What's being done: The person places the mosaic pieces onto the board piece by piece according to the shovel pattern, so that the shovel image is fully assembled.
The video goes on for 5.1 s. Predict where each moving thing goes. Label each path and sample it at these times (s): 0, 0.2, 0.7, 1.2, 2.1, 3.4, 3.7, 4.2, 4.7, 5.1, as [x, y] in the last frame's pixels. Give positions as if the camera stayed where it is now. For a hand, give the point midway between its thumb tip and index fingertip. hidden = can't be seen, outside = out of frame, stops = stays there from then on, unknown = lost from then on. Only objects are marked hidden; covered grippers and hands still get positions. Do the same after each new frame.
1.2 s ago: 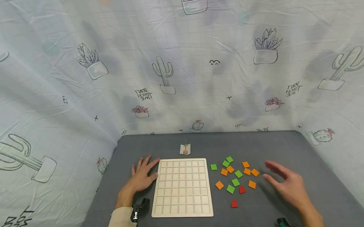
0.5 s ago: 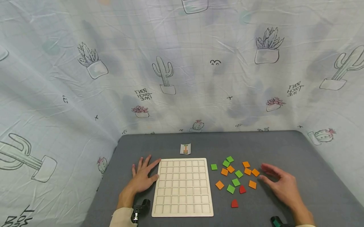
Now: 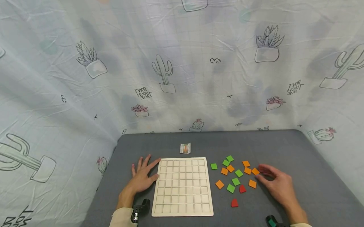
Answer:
orange square mosaic tile: [255, 172] [256, 171] [256, 171] [258, 172] [242, 165] [209, 156] [203, 158] [195, 160] [190, 161] [188, 164]
right hand: [257, 172] [256, 172] [256, 173] [259, 172] [244, 165] [210, 157] [203, 158] [195, 160] [189, 162] [186, 164]

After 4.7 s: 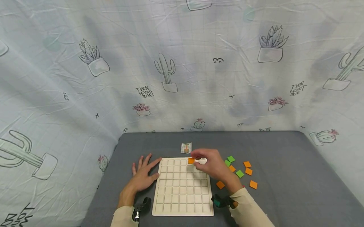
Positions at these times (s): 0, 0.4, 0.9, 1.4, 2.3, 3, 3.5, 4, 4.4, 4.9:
orange square mosaic tile: [191, 161] [189, 163] [186, 166] [184, 168] stops
right hand: [190, 161] [187, 164] [184, 165] [182, 167] [181, 168] [188, 165] [207, 164] [223, 165] [235, 166] [248, 170]

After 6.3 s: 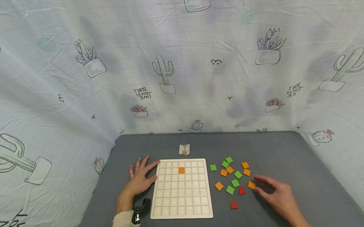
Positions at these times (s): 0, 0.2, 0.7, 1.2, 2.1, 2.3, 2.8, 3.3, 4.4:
orange square mosaic tile: [251, 185] [251, 185] [251, 185] [252, 185] [226, 169] [219, 167] [204, 165] [192, 167] [183, 174]
right hand: [254, 185] [253, 185] [252, 186] [253, 185] [227, 171] [220, 169] [205, 166] [192, 168] [182, 174]

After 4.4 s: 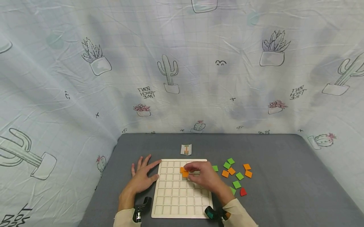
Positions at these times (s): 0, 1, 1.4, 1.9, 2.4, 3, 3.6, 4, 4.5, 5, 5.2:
right hand: [184, 174] [180, 176] [180, 177] [179, 177] [188, 175] [212, 176] [238, 175] [247, 174] stops

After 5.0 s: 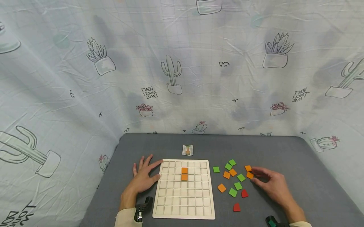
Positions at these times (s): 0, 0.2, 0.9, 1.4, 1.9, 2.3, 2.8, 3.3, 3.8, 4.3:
orange square mosaic tile: [250, 175] [250, 175] [250, 175] [244, 174] [229, 175] [216, 175] [204, 177] [194, 179] [188, 181] [185, 184]
right hand: [251, 175] [250, 176] [252, 175] [246, 175] [229, 176] [217, 176] [205, 178] [195, 179] [187, 182] [184, 184]

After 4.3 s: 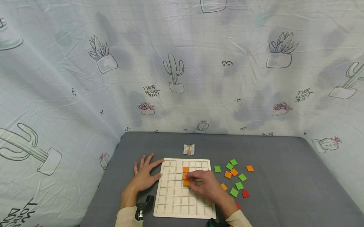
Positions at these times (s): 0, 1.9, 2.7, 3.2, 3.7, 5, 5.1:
right hand: [186, 183] [183, 185] [193, 180] [218, 175] [241, 173] [250, 168] [250, 168]

